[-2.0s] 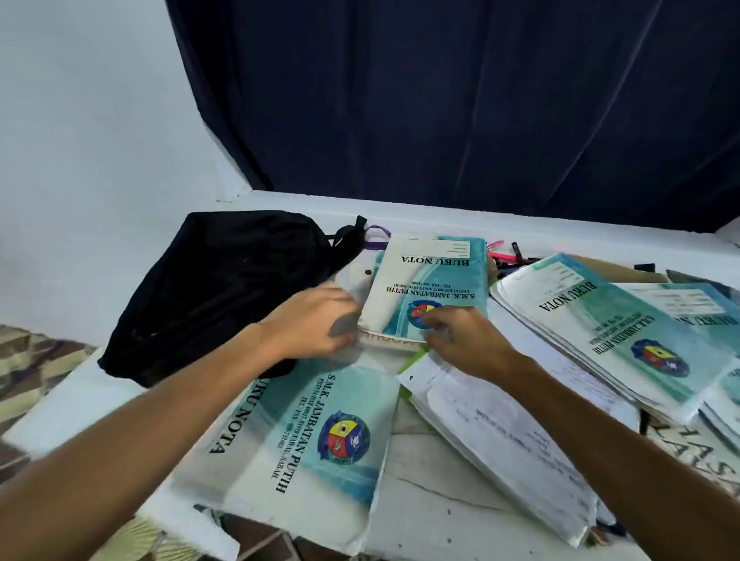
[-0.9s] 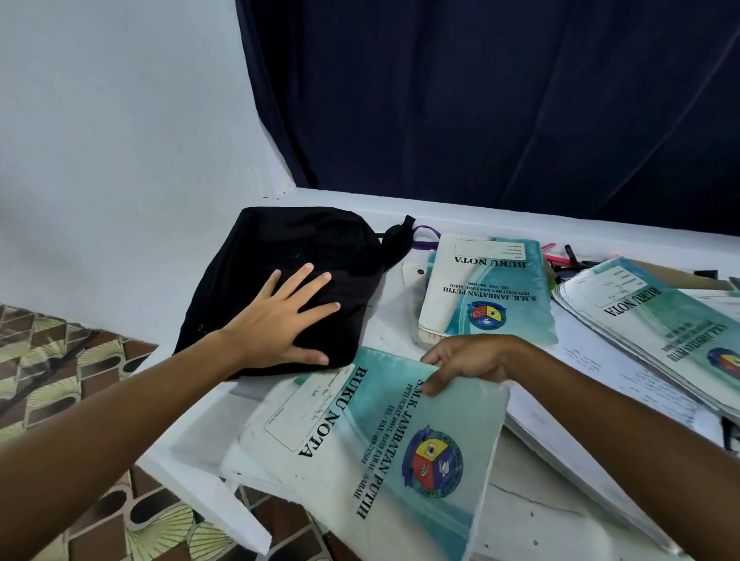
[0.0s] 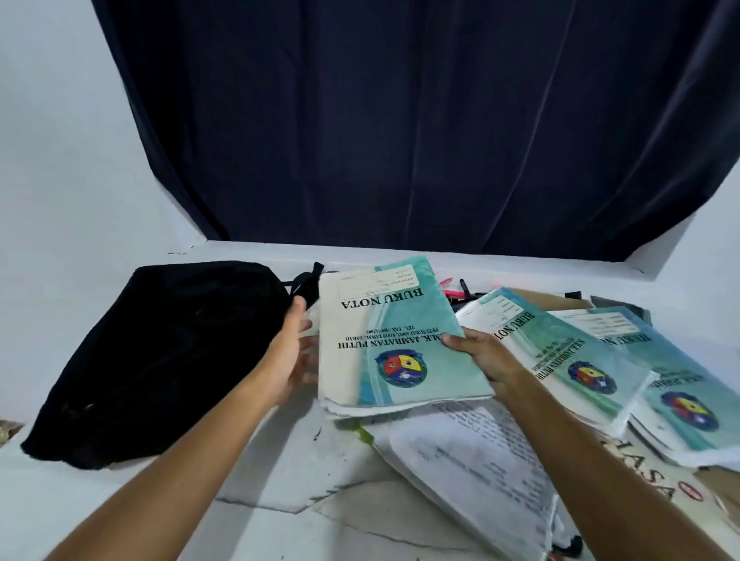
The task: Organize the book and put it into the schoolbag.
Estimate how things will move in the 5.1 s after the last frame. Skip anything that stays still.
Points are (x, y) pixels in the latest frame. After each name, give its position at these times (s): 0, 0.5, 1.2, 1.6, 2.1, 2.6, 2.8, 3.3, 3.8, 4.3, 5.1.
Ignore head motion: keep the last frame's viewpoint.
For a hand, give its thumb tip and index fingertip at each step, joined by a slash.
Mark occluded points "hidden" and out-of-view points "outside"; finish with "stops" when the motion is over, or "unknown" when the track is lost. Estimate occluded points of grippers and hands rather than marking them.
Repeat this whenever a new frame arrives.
teal Buku Nota notebook: (395, 339) (381, 322) (385, 337) (385, 337) (385, 337) (385, 337) (385, 337) hidden hidden hidden hidden
teal Buku Nota notebook: (555, 353) (555, 353) (555, 353) (545, 351) (554, 371) (555, 277) (476, 282) (377, 332) (375, 341) stops
teal Buku Nota notebook stack with doodled cover: (659, 376) (659, 376) (659, 376) (659, 376) (659, 376) (659, 376) (659, 376) (659, 376) (659, 376) (677, 374) (698, 317)
left hand: (307, 302)/(328, 324) (341, 326)/(333, 317) (442, 313)/(437, 315) (531, 326)/(514, 331) (499, 313)/(495, 328) (493, 269)/(505, 282) (431, 276)/(429, 285) (337, 332)/(335, 328) (431, 291)/(424, 287) (652, 359)/(629, 340) (623, 306)/(571, 299)
right hand: (438, 344)/(432, 338) (418, 324)/(423, 326) (506, 317)/(507, 331) (604, 321)/(602, 334) (592, 345)/(582, 338) (600, 280)/(588, 276) (521, 284)/(512, 279) (417, 335)/(426, 314) (494, 325)/(505, 328) (727, 363)/(736, 366) outside/(690, 308)

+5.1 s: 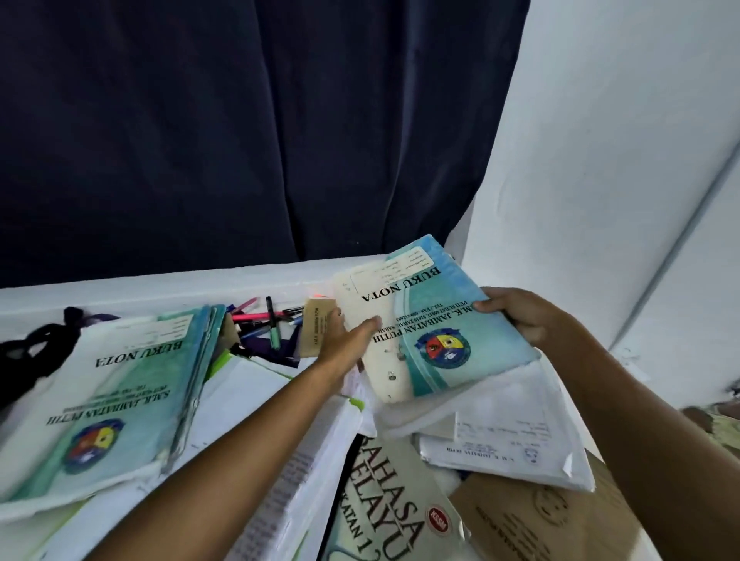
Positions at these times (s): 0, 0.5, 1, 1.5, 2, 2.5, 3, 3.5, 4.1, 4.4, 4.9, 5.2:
teal Buku Nota notebook stack with doodled cover: (430, 324) (185, 326) (70, 401) (73, 403) (65, 397) (60, 392) (140, 415) (156, 293) (135, 296) (141, 311) (150, 328) (168, 317)
left hand: (382, 316)/(349, 310) (146, 326)/(150, 321) (58, 389)/(59, 373) (38, 371)/(47, 383) (30, 372)/(42, 408) (107, 327)/(175, 264) (156, 360)/(194, 338) (124, 296)/(175, 278) (140, 317)/(141, 308) (147, 349)/(149, 329) (150, 324)/(148, 302) (167, 330)/(166, 310)
right hand: (473, 317)/(450, 305) (260, 306)/(253, 299) (159, 385)/(171, 367) (168, 370)/(181, 385) (143, 391)/(154, 361) (183, 320)/(173, 307) (186, 279)/(217, 311) (373, 205)/(296, 232) (211, 283)/(237, 263) (223, 316)/(243, 289) (218, 319)/(254, 291) (215, 311)/(263, 289)

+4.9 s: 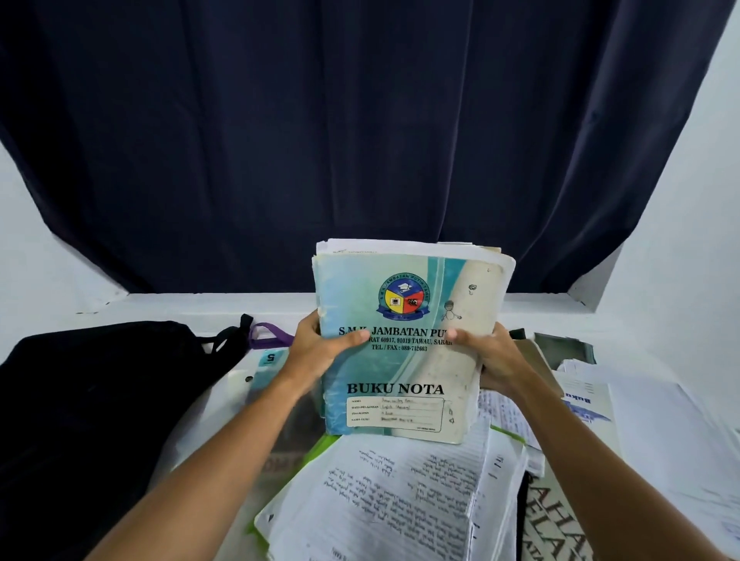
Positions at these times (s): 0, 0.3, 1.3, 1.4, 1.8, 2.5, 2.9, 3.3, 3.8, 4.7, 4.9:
teal Buku Nota notebook stack with doodled cover: (405, 341) (408, 333) (177, 504) (169, 528) outside outside outside (165, 554) (205, 491) (321, 446) (372, 429)
left hand: (372, 337)/(354, 318) (376, 344)/(362, 327) outside/(60, 521) outside/(60, 541) outside/(17, 485) outside outside outside/(6, 496) (57, 559)/(53, 519) (242, 437)/(240, 434) (313, 417)/(307, 417)
right hand: (445, 340)/(442, 318) (436, 333)/(446, 317) outside/(201, 530) outside outside/(162, 515) outside/(172, 529) outside/(162, 418) outside/(210, 504) outside/(214, 506) (332, 432)/(349, 439) (389, 408)/(402, 417)

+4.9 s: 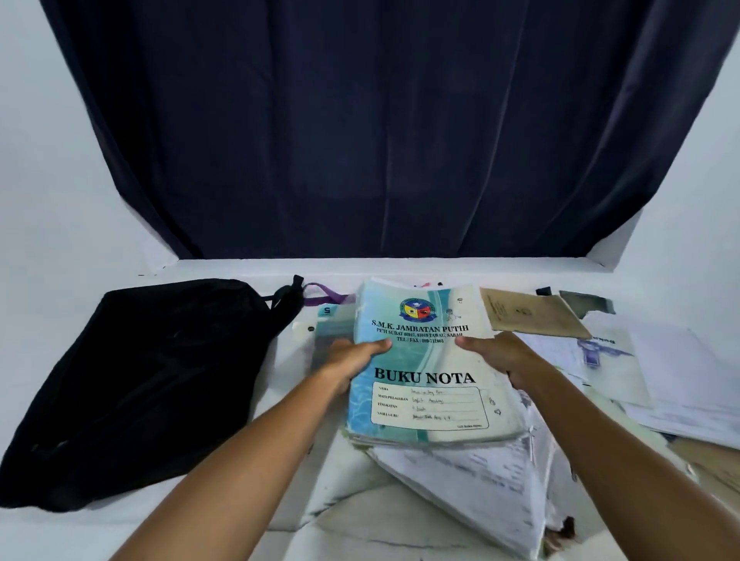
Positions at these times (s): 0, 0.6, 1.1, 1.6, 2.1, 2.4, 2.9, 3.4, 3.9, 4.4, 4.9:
black backpack: (145, 382) (145, 382) (145, 382) (163, 387) (192, 396) (214, 389) (206, 388) (209, 393) (172, 385) (168, 389) (174, 387)
teal Buku Nota notebook stack with doodled cover: (430, 364) (447, 357) stops
left hand: (393, 345)/(381, 349) (359, 344)/(338, 350) (57, 466)/(97, 381) (75, 532)/(144, 440) (25, 391)/(26, 391) (59, 390)/(66, 390) (57, 381)/(53, 398) (28, 427)/(24, 440) outside outside (59, 434)/(10, 459)
right hand: (459, 336)/(470, 343) (446, 315)/(471, 320) (118, 370)/(125, 364) (106, 421)/(181, 423) (27, 336)/(89, 344) (76, 357)/(127, 355) (42, 330)/(73, 325) (72, 357)/(84, 371) outside outside outside

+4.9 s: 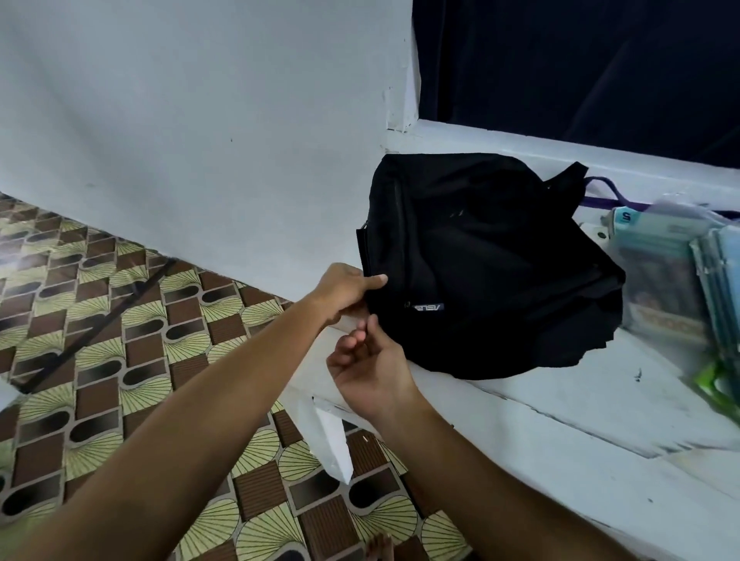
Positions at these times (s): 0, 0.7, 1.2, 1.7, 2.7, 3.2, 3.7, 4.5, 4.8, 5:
black backpack: (486, 264) (502, 266) (522, 277) (545, 273) (510, 267) (521, 269) (503, 238) (477, 240) (474, 243) (501, 237)
left hand: (385, 277)/(361, 288) (454, 309)/(438, 292) (455, 335)/(394, 339) (610, 274)/(558, 298) (620, 284)/(558, 297) (599, 100)/(524, 147) (407, 216)/(393, 184) (455, 217)/(451, 181) (482, 183)/(465, 168) (586, 159)/(585, 127)
right hand: (361, 314)/(355, 327) (513, 348)/(525, 374) (655, 309)/(658, 323) (714, 295)/(677, 299) (576, 176)/(581, 189) (545, 218)/(533, 157) (582, 123)/(555, 130) (489, 191)/(474, 161) (486, 188)/(480, 171) (602, 158)/(588, 153)

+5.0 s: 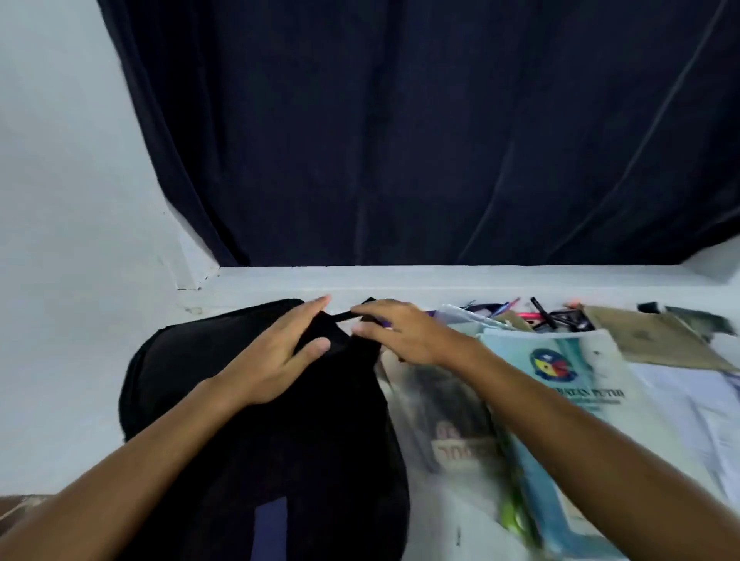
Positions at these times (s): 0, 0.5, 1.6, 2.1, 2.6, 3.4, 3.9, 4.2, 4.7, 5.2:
black backpack: (266, 440) (266, 440) (266, 440) (266, 440) (266, 440) (266, 440) (266, 440) (240, 523) (243, 431) (261, 433)
teal Buku Nota notebook stack with doodled cover: (584, 422) (625, 454) outside outside (717, 329) (612, 419) (410, 465) outside outside outside
left hand: (328, 338)/(330, 296) (529, 380)/(525, 411) (663, 347)/(638, 316) (644, 339)/(624, 324) (551, 333)/(537, 328) (409, 323)/(406, 299) (275, 337)/(283, 337) (200, 338)/(201, 349) (225, 429)/(223, 389) (240, 383)/(230, 358)
right hand: (351, 324)/(348, 310) (695, 400)/(697, 429) outside outside (718, 332)/(671, 319) outside/(619, 355) (577, 513)/(473, 394) (419, 549)/(396, 459) outside outside

